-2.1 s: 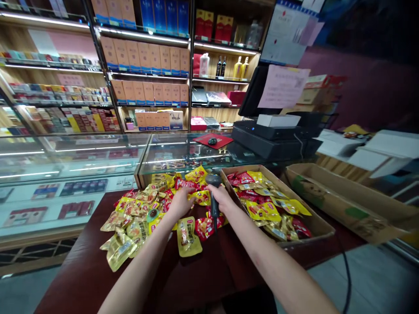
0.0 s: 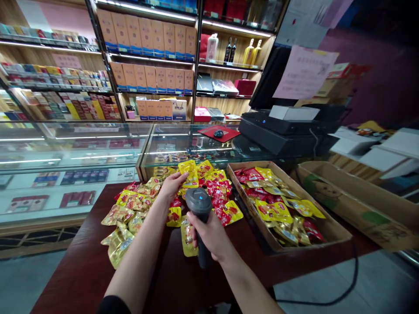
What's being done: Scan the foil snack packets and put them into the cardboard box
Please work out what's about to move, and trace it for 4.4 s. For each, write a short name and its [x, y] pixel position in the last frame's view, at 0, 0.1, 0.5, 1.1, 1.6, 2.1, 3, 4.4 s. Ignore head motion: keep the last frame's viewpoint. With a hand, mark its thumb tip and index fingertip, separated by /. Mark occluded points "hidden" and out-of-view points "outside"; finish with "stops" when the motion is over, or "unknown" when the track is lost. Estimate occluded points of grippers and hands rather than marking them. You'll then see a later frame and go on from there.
dark gray barcode scanner: [200, 220] [200, 222] [199, 222] [215, 206] [247, 191] [285, 181] hidden [217, 188]
yellow foil snack packet: [189, 174] [188, 176] [188, 176] [191, 177] [213, 185] [226, 182] [246, 177] [246, 177]
red foil snack packet: hidden hidden hidden hidden hidden hidden [215, 198] [193, 184]
left hand: [189, 174]/[188, 175] [188, 175]/[188, 177] [188, 176]/[187, 177] [191, 177]/[190, 178] [223, 183]/[218, 183] [260, 173]/[251, 169] [217, 196]/[216, 189] [191, 183]/[187, 185]
right hand: [187, 213]/[190, 219] [187, 214]/[190, 221] [187, 215]/[189, 225] [204, 198]/[204, 196] [238, 181]/[239, 182] [278, 169]/[282, 172] unknown

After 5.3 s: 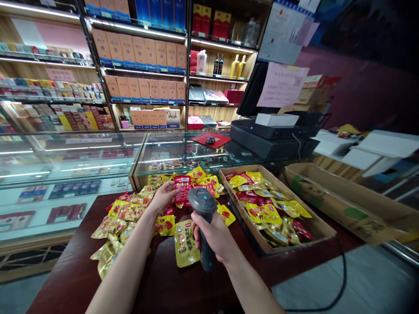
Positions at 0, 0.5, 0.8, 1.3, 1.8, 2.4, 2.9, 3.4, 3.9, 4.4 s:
dark gray barcode scanner: [204, 221] [204, 222] [206, 220] [207, 219] [246, 195] [309, 196] [214, 218] [205, 222] [212, 208] [203, 203]
red foil snack packet: [182, 189] [182, 189] [183, 190] [185, 191] [220, 187] [261, 180] hidden hidden hidden hidden
gold foil snack packet: [186, 243] [186, 243] [186, 243] [186, 243] [186, 243] [186, 243] [186, 243] [187, 237] [194, 221] [187, 202]
left hand: [181, 190]/[175, 185] [181, 190]/[175, 188] [182, 191]/[176, 188] [183, 191]/[178, 187] [220, 184]/[212, 180] [266, 183]/[257, 177] [190, 206]/[188, 199] [189, 226]/[185, 214] [196, 210]/[196, 203] [187, 194]/[187, 191]
right hand: [191, 213]/[195, 221] [192, 213]/[196, 222] [193, 213]/[196, 224] [195, 211]/[195, 216] [237, 185]/[234, 184] [298, 183]/[296, 181] [206, 210]/[204, 207] [198, 213]/[196, 211] [206, 201]/[203, 198] [197, 196]/[194, 192]

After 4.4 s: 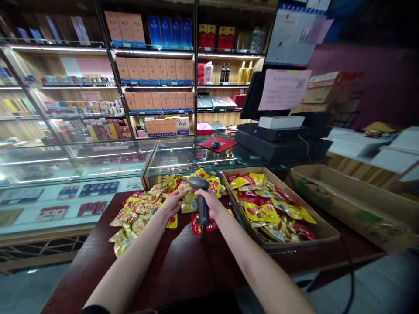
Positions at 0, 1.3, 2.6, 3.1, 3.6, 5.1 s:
dark gray barcode scanner: [201, 199] [198, 224] [234, 200] [298, 198] [228, 221] [207, 206]
gold foil snack packet: [189, 200] [184, 185] [212, 193] [269, 203] stops
red foil snack packet: [198, 224] [198, 224] [198, 224] [198, 224] [198, 224] [192, 203]
left hand: [188, 191]/[189, 189] [184, 182]/[184, 179] [214, 183]/[213, 184] [262, 183]/[258, 185] [212, 208]/[212, 201] [192, 201]/[192, 201]
right hand: [196, 193]/[193, 189] [187, 218]/[192, 229] [226, 191]/[224, 188] [287, 187]/[284, 183] [220, 211]/[219, 208] [201, 202]/[198, 197]

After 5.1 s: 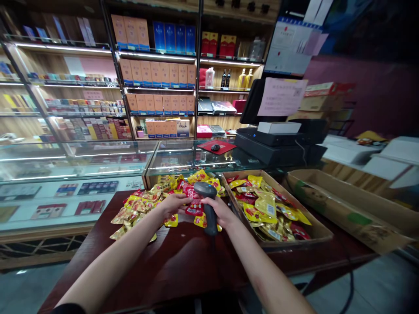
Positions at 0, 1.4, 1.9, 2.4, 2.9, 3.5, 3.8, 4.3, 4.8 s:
dark gray barcode scanner: [208, 205] [197, 233] [202, 231] [234, 206] [292, 188] [233, 216] [231, 221] [222, 202] [209, 214]
red foil snack packet: [192, 201] [185, 187] [185, 188] [213, 196] [247, 198] stops
yellow foil snack packet: [201, 221] [201, 221] [201, 221] [201, 221] [201, 221] [201, 221] [211, 217] [194, 191] [190, 180]
left hand: [193, 199]/[193, 200] [186, 186]/[181, 184] [187, 188]/[182, 187] [216, 190]/[214, 190] [257, 176]/[253, 178] [207, 204]/[206, 204] [208, 216]/[209, 208] [197, 190]/[198, 191] [191, 184]/[192, 183]
right hand: [203, 200]/[199, 196] [185, 227]/[188, 236] [190, 224]/[191, 224] [227, 198]/[227, 194] [281, 179]/[281, 176] [224, 208]/[223, 203] [222, 214]/[221, 211] [213, 197]/[213, 196] [199, 210]/[202, 215]

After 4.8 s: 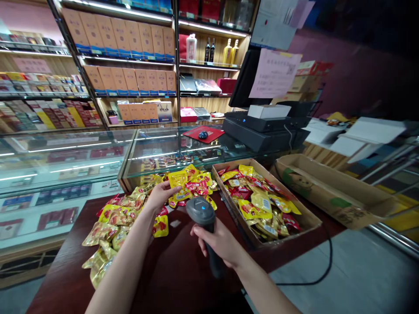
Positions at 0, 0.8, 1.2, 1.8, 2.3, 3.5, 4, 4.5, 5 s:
dark gray barcode scanner: [206, 229] [194, 234] [194, 233] [203, 219] [243, 182] [214, 192] [208, 192] stops
yellow foil snack packet: [179, 184] [177, 179] [179, 181] [180, 181] [216, 178] [228, 176] stops
red foil snack packet: [200, 189] [200, 189] [200, 189] [200, 189] [200, 189] [200, 189] [196, 186] [189, 189] [189, 190]
left hand: [181, 188]/[181, 184] [176, 180]/[178, 179] [178, 182]/[178, 185] [179, 182]/[179, 184] [217, 175]/[216, 172] [185, 192]/[188, 183] [195, 186]/[196, 186] [188, 188]/[185, 182] [189, 189]/[188, 187]
right hand: [193, 226]/[197, 229] [179, 230]/[183, 227] [181, 227]/[186, 226] [191, 213]/[191, 209] [235, 174]/[232, 175] [208, 182]/[209, 183] [201, 186]/[202, 184] [199, 189]/[199, 187] [197, 190]/[197, 189]

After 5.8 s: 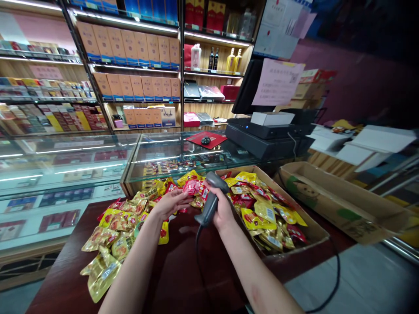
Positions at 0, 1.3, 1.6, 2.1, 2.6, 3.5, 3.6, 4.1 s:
dark gray barcode scanner: [212, 197] [200, 244] [200, 244] [199, 243] [225, 205] [263, 191] [249, 194] [198, 205]
red foil snack packet: [194, 189] [183, 190] [183, 190] [183, 190] [207, 196] [246, 180] hidden hidden
left hand: [188, 193]/[187, 192] [181, 185]/[178, 186] [181, 185]/[178, 185] [181, 185]/[179, 185] [201, 190]/[197, 190] [225, 175]/[220, 172] [210, 178]/[207, 175] [173, 196]/[174, 190]
right hand: [210, 188]/[207, 184] [185, 239]/[190, 243] [186, 239]/[190, 242] [185, 239]/[189, 244] [217, 199]/[215, 194] [253, 182]/[252, 180] [241, 185]/[237, 182] [191, 199]/[191, 198]

